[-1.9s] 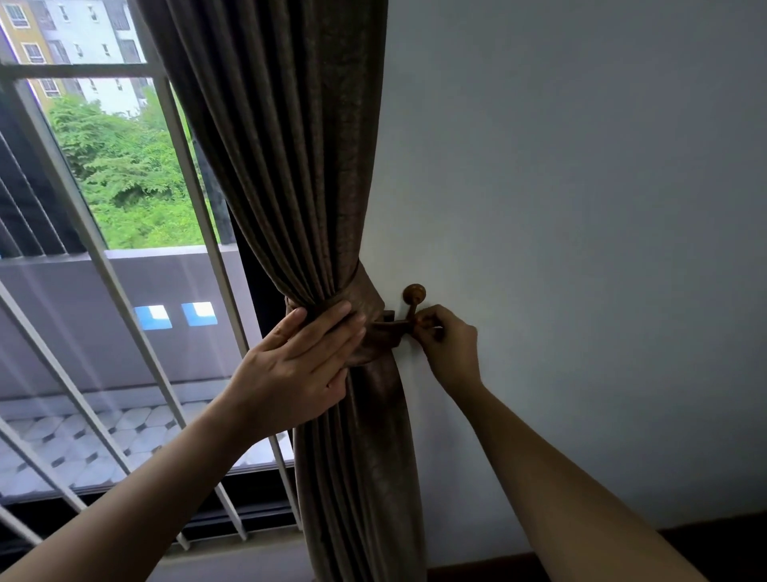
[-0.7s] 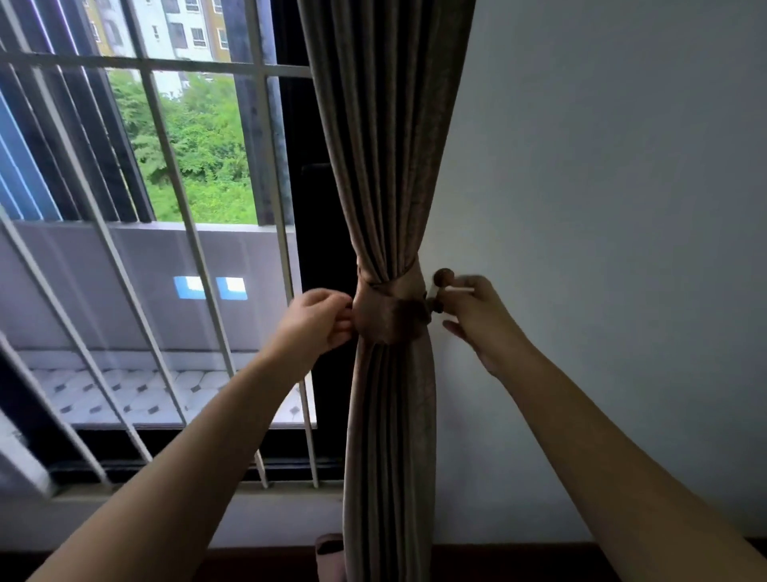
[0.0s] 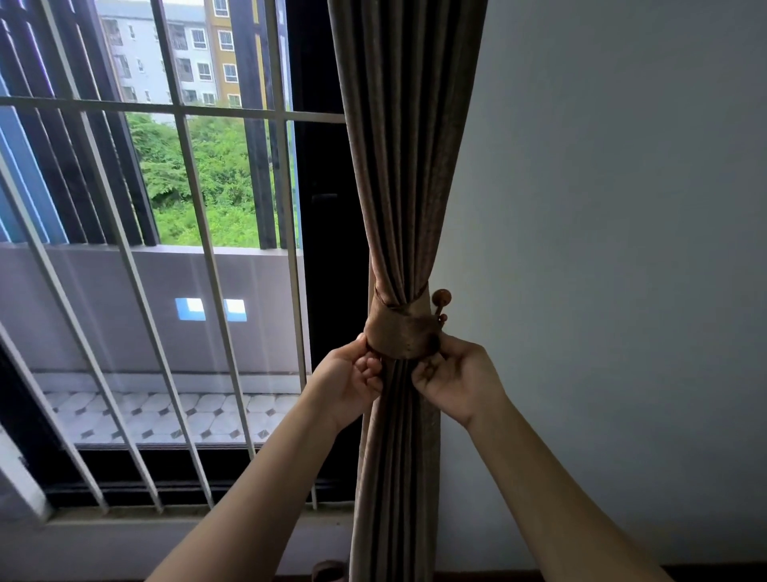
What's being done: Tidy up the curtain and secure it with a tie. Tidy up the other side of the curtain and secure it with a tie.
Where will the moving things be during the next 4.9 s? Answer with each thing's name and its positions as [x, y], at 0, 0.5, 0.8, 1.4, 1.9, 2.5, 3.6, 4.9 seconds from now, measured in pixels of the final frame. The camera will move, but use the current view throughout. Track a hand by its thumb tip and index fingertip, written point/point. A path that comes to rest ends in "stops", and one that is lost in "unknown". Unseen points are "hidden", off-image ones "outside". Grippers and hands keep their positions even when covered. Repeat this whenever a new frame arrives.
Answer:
brown pleated curtain: [401, 240] [398, 258] [396, 258] [405, 259] [398, 249] hidden hidden hidden
left hand: [370, 337]/[372, 345] [377, 388]/[384, 374] [360, 382]/[352, 394] [373, 403]/[360, 414] [311, 337]/[304, 305] [7, 227]/outside unknown
right hand: [428, 340]/[423, 335] [416, 387]/[411, 374] [403, 395]/[413, 400] [423, 398]/[433, 404] [362, 372]/[355, 359] [47, 238]/[72, 193] outside outside

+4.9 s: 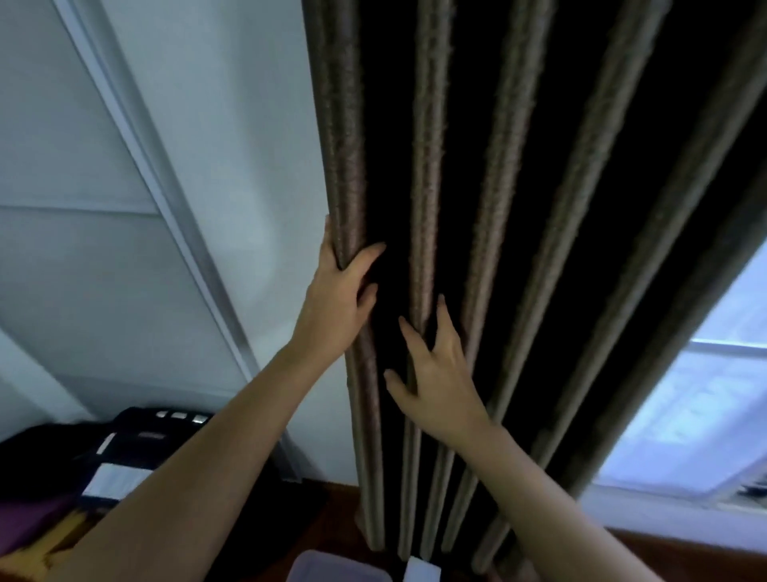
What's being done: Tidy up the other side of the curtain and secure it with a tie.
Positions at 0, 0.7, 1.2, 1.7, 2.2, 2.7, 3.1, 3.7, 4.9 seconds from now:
brown pleated curtain: [491, 240] [505, 266] [514, 268] [508, 267] [512, 265] [532, 266] [540, 262] [523, 257] [544, 265]
left hand: [370, 282]/[381, 238] [358, 320]/[386, 301] [425, 348]/[408, 339] [396, 341]/[384, 350] [396, 338]/[386, 350] [428, 334]/[417, 349] [463, 347]/[435, 356] [430, 333]/[416, 345] [498, 351]/[463, 357]
right hand: [383, 367]/[399, 312] [388, 431]/[390, 378] [404, 437]/[399, 387] [446, 368]/[453, 323] [432, 440]/[423, 384] [425, 442]/[422, 392] [425, 442]/[422, 396] [497, 340]/[508, 291] [459, 450]/[451, 407]

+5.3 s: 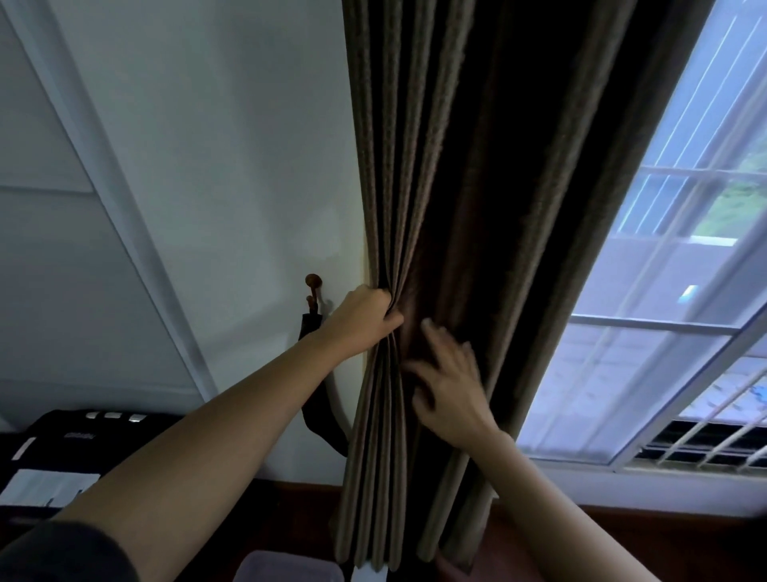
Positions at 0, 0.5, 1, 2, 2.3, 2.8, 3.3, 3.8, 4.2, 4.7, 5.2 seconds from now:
brown pleated curtain: [467, 252] [467, 239] [470, 245] [446, 247] [423, 248] [419, 248] [416, 237] [413, 229] [415, 238] stops
left hand: [397, 311]/[380, 323] [403, 311]/[387, 321] [412, 313]/[396, 325] [407, 310]/[387, 321] [409, 309]/[391, 323] [420, 313]/[401, 322] [410, 313]/[396, 327] [393, 322]/[411, 313] [386, 322]/[404, 320] [381, 318]/[400, 296] [389, 306]/[377, 311]
right hand: [425, 381]/[416, 345] [441, 372]/[436, 323] [411, 413]/[404, 371] [493, 315]/[493, 305] [441, 377]/[427, 357] [410, 381]/[395, 342] [413, 350]/[410, 323] [435, 281]/[404, 283] [429, 289]/[406, 281] [441, 295]/[413, 294] [421, 299]/[408, 290]

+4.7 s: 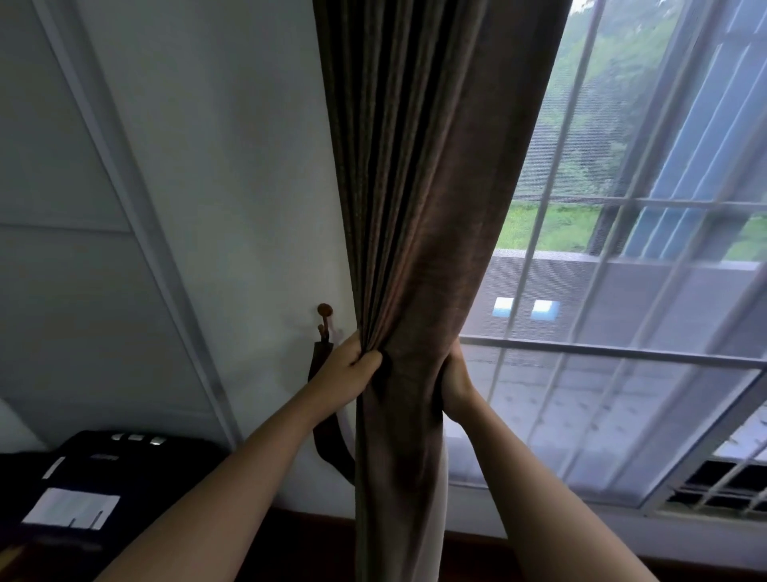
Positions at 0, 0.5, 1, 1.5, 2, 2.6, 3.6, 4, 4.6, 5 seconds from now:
brown pleated curtain: [417, 270] [412, 272] [416, 275] [408, 274] [380, 274] [253, 253] [301, 260] [384, 254] [413, 248] [419, 244]
brown fabric curtain tieback: [328, 434] [328, 434] [328, 434] [328, 434] [328, 434] [328, 434] [344, 324] [475, 269] [436, 308] [379, 334]
left hand: [383, 349]/[400, 328] [390, 338]/[379, 342] [406, 339]/[407, 331] [436, 355]/[414, 337] [403, 345]/[390, 328] [286, 306]/[279, 284] [324, 316]/[320, 294] [412, 306]/[392, 292] [437, 292]/[408, 283] [442, 296]/[421, 286]
right hand: [444, 326]/[418, 325] [423, 331]/[412, 320] [424, 366]/[416, 335] unknown

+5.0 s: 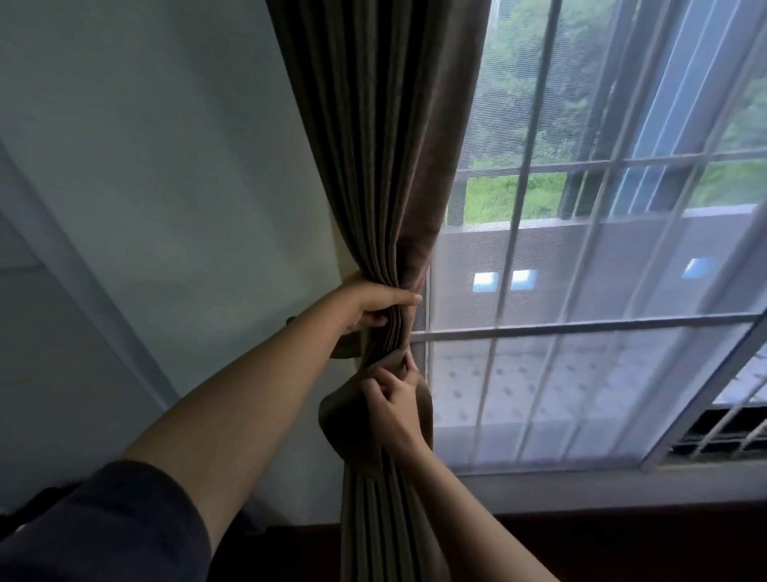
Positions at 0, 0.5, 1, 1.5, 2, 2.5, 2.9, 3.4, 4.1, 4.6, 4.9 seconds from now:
brown pleated curtain: [389, 240] [389, 240] [389, 249] [385, 266] [384, 269] [385, 270] [386, 269] [367, 283] [377, 280] [374, 277] [370, 279]
brown fabric curtain tieback: [350, 410] [356, 405] [353, 390] [357, 402] [355, 410] [350, 379] [354, 379] [375, 421] [367, 420] stops
left hand: [423, 296]/[398, 286] [426, 301]/[403, 290] [375, 323]/[384, 288] [374, 385]/[377, 367] [373, 397]/[372, 401] [349, 352]/[356, 353] [341, 342]/[348, 347] [378, 410]/[385, 364] [404, 400]/[408, 367] [398, 406]/[393, 364] [363, 370]/[371, 365]
right hand: [359, 382]/[350, 395] [367, 358]/[405, 348] [380, 351]/[403, 334] [378, 382]/[396, 352] [380, 356]/[394, 342] [387, 364]/[397, 344] [383, 372]/[393, 349] [405, 411]/[397, 369] [414, 379]/[398, 348] [411, 376]/[425, 377] [402, 360]/[398, 365]

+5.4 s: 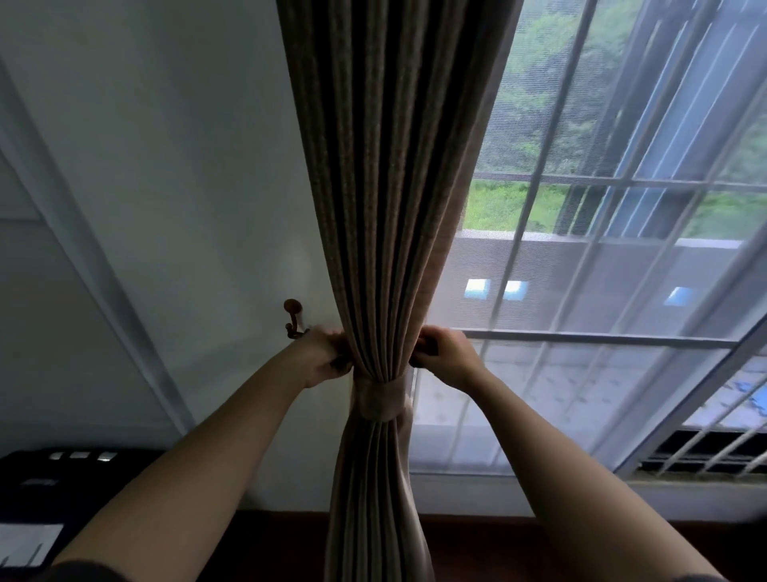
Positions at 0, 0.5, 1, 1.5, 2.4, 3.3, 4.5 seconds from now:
brown pleated curtain: [383, 264] [383, 264] [383, 264] [385, 271] [373, 269] [371, 267] [348, 258]
brown fabric curtain tieback: [380, 398] [371, 392] [386, 396] [392, 383] [377, 386] [364, 392] [336, 366]
left hand: [353, 349]/[357, 347] [337, 322]/[354, 328] [362, 380]/[367, 383] [385, 389]/[384, 400] [365, 373]/[369, 381] [327, 413]/[324, 418] [293, 361]/[298, 365]
right hand: [410, 355]/[406, 352] [418, 359]/[413, 356] [413, 417]/[421, 423] [389, 423]/[384, 404] [365, 438]/[403, 391] [369, 403]/[384, 389] [330, 380]/[372, 330]

